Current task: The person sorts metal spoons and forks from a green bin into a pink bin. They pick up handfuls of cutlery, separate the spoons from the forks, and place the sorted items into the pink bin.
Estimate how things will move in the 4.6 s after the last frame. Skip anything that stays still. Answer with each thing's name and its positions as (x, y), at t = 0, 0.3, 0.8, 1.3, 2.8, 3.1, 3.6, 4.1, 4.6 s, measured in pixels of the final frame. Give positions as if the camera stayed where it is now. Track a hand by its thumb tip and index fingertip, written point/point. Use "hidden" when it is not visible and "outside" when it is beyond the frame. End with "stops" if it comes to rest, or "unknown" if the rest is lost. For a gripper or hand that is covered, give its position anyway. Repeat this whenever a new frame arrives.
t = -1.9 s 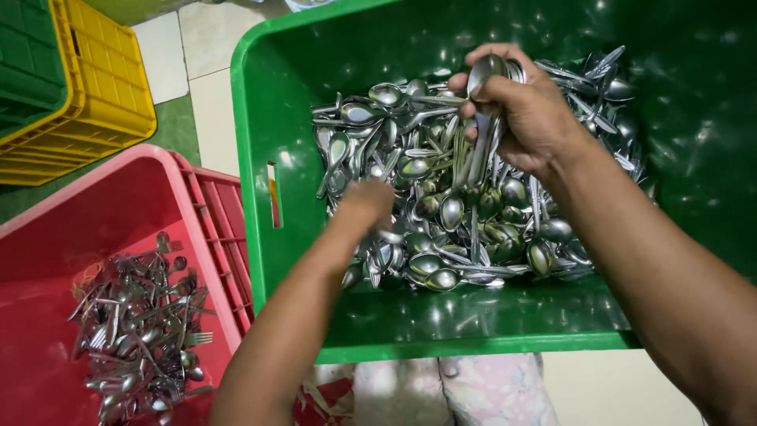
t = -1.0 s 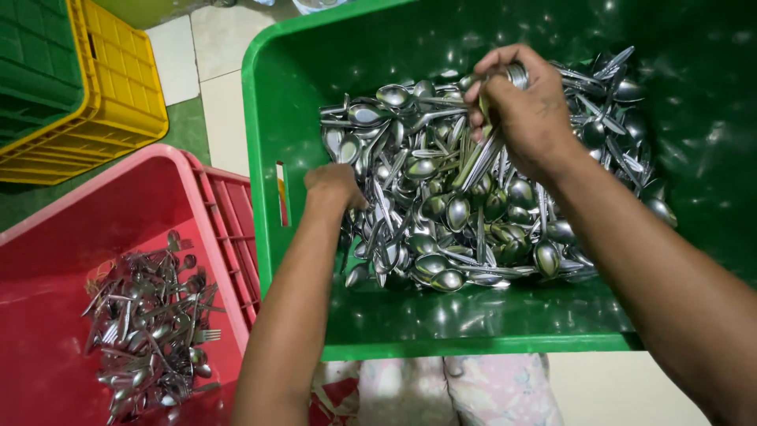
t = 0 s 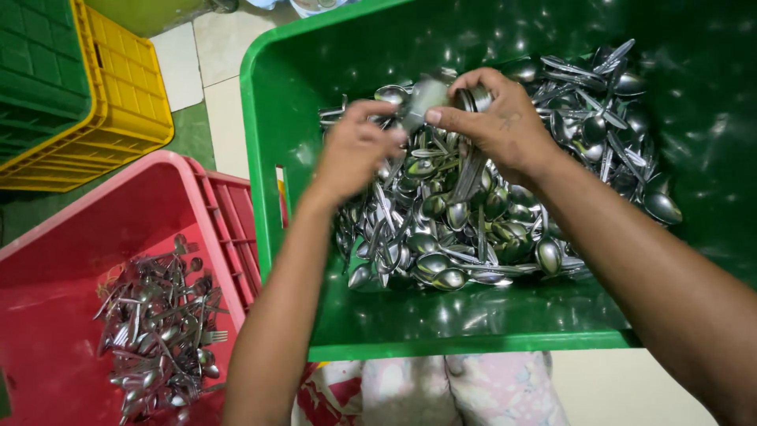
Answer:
stacked bundle of metal spoons: (473, 144) (478, 138) (487, 134) (469, 153) (386, 240) (384, 299) (342, 283) (463, 190) (374, 243)
yellow rubber band: hidden hidden hidden hidden hidden hidden hidden (255, 326) (274, 316)
left hand: (401, 139)/(393, 109) (445, 171)/(431, 161) (366, 156)/(352, 153) (352, 104)/(351, 94) (369, 275)/(365, 269) (354, 292)/(378, 307) (256, 291)/(271, 294) (233, 276)/(216, 273) (268, 298)/(269, 299)
right hand: (433, 119)/(452, 98) (456, 109)/(461, 87) (487, 98)/(465, 71) (421, 142)/(444, 106) (373, 230)/(365, 219) (378, 297)/(372, 286) (372, 289)/(363, 245) (481, 202)/(478, 180) (375, 254)/(373, 224)

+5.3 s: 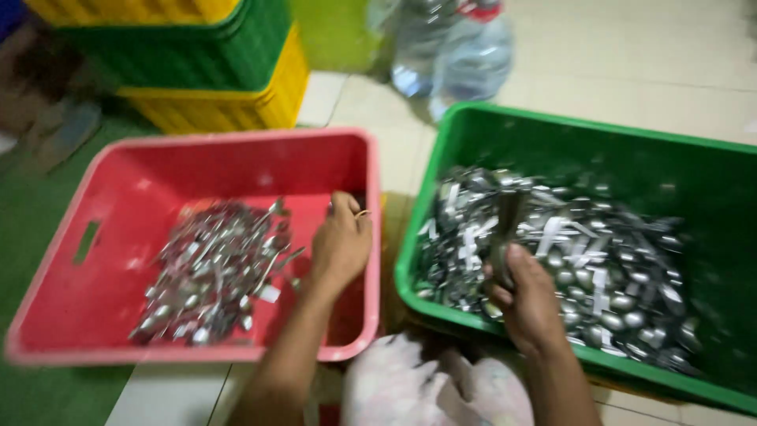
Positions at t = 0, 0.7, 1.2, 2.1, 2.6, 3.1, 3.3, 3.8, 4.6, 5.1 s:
stacked bundle of metal spoons: (509, 237) (486, 252) (484, 247) (520, 262) (540, 289) (541, 301) (552, 302) (465, 207) (531, 296) (486, 215)
yellow rubber band: (361, 214) (455, 241) (542, 266) (594, 255) (556, 267) (568, 274) (582, 272) (551, 252) (553, 266) (520, 245)
left hand: (362, 218)/(349, 210) (492, 220)/(496, 235) (497, 237)/(494, 255) (529, 294)/(516, 297) (549, 317)/(533, 303) (538, 313)/(525, 296) (543, 318)/(542, 292) (489, 236)/(490, 224) (514, 315)/(524, 294) (514, 242)/(492, 244)
right hand: (517, 248)/(500, 257) (484, 306)/(503, 241) (537, 270)/(529, 248) (559, 273)/(569, 217) (542, 262)/(560, 279) (561, 285)/(560, 280) (598, 279)/(554, 263) (686, 325)/(657, 328) (548, 273)/(531, 257) (562, 302)/(557, 323)

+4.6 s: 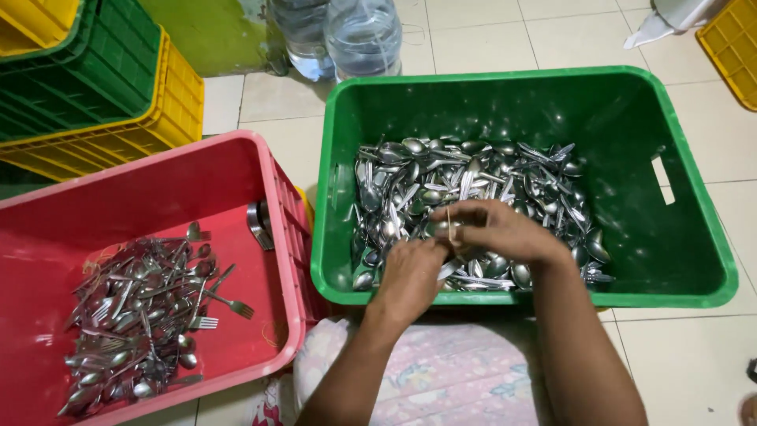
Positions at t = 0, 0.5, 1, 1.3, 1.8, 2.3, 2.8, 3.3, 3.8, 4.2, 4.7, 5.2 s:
stacked bundle of metal spoons: (450, 258) (382, 192) (428, 207) (451, 240) (398, 201) (423, 204) (454, 228) (455, 237) (458, 241) (450, 241) (369, 212) (198, 254)
yellow rubber band: (451, 230) (407, 222) (441, 207) (453, 214) (412, 219) (440, 217) (469, 215) (459, 230) (451, 243) (451, 236) (387, 226) hidden
left hand: (438, 281)/(443, 258) (414, 214)/(396, 220) (441, 222)/(429, 207) (432, 255)/(439, 238) (418, 229)/(403, 220) (448, 229)/(436, 230) (447, 252)/(447, 215) (437, 263)/(440, 238) (432, 267)/(440, 241) (440, 270)/(449, 243) (372, 207)/(376, 194) (196, 245)/(175, 239)
right hand: (451, 237)/(436, 222) (461, 267)/(458, 289) (482, 188)/(484, 140) (440, 214)/(439, 198) (445, 269)/(438, 269) (482, 234)/(475, 179) (470, 205)/(469, 183) (468, 206)/(463, 210) (481, 194)/(469, 238) (465, 245)/(461, 227) (414, 277)/(405, 255) (506, 303)/(486, 270)

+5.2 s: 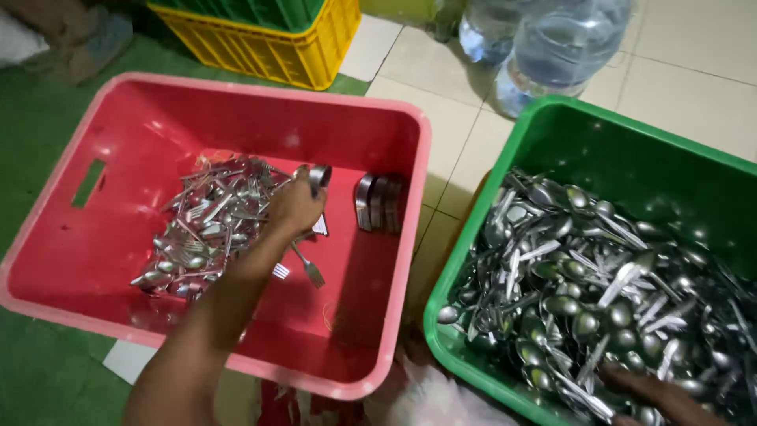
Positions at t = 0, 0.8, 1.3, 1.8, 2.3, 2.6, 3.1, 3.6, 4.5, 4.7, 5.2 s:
stacked bundle of metal spoons: (317, 198) (358, 195) hidden hidden hidden hidden hidden hidden (385, 193) stops
left hand: (321, 189)/(303, 173) (360, 193)/(353, 171) (471, 192)/(482, 168) (578, 226)/(576, 206) (583, 229)/(571, 206) (580, 168)/(586, 153) (567, 181)/(572, 154) (565, 185)/(567, 165) (560, 192)/(554, 185) (562, 192)/(555, 184) (569, 191)/(559, 187)
right hand: (617, 423)/(604, 369) (627, 384)/(625, 339) outside outside outside outside (642, 265)/(671, 220) (688, 281)/(668, 294) (528, 273)/(543, 274) (521, 274)/(541, 270) (569, 245)/(562, 243)

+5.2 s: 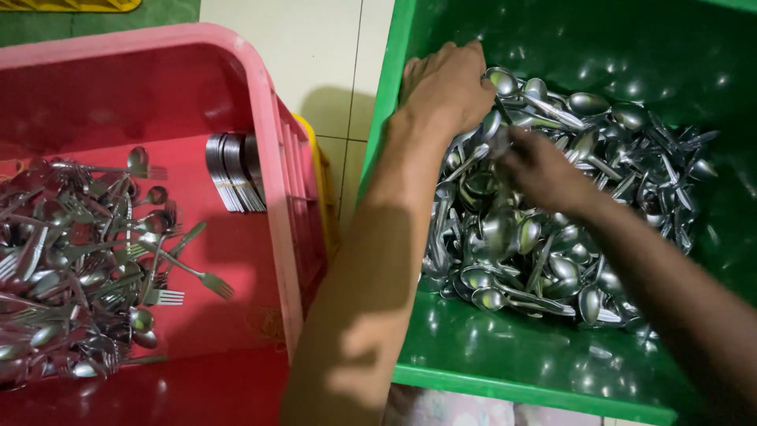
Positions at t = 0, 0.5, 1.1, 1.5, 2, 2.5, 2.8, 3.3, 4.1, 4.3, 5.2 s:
small handful of metal spoons: hidden hidden hidden hidden hidden hidden hidden (509, 103) (603, 159) (601, 129) (676, 140)
left hand: (486, 86)/(473, 80) (479, 88)/(467, 83) (480, 94)/(472, 86) (483, 98)/(470, 88) (485, 107)/(473, 93) (478, 106)/(473, 97) (488, 105)/(472, 99) (525, 94)/(496, 92) (625, 144)/(638, 133) (605, 128)/(621, 107) (558, 97)/(565, 92)
right hand: (498, 160)/(489, 157) (482, 210)/(470, 194) (454, 272)/(435, 266) (481, 255)/(477, 245) (478, 182)/(459, 168) (454, 206)/(464, 189) (463, 202)/(467, 196) (519, 183)/(500, 168) (640, 108)/(628, 119) (681, 88)/(659, 73) (753, 80)/(733, 65)

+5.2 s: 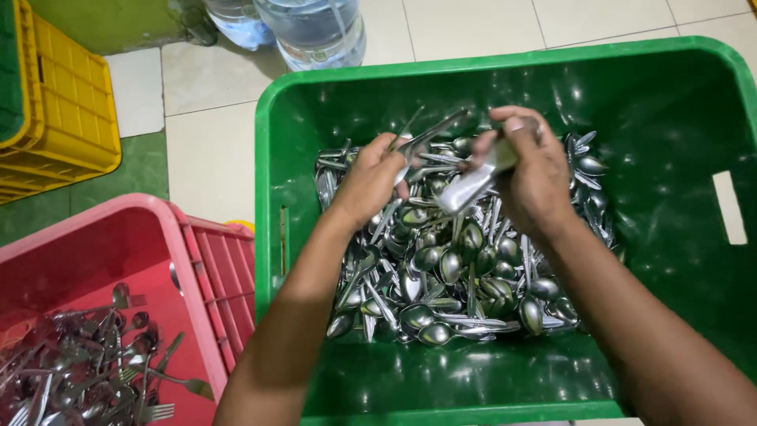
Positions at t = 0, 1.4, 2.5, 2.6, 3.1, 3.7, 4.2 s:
small handful of metal spoons: (485, 169) (486, 172) (469, 186) (473, 185) (469, 191) (477, 186) (490, 193)
left hand: (401, 159)/(413, 151) (444, 221)/(479, 212) (435, 179)/(434, 174) (420, 169)/(423, 169) (338, 231)/(332, 224) (420, 173)/(427, 176) (404, 175)/(393, 177)
right hand: (508, 116)/(496, 108) (492, 160)/(493, 154) (457, 203)/(447, 183) (473, 188)/(451, 169) (453, 201)/(447, 186) (462, 166)/(448, 149) (483, 154)/(475, 152)

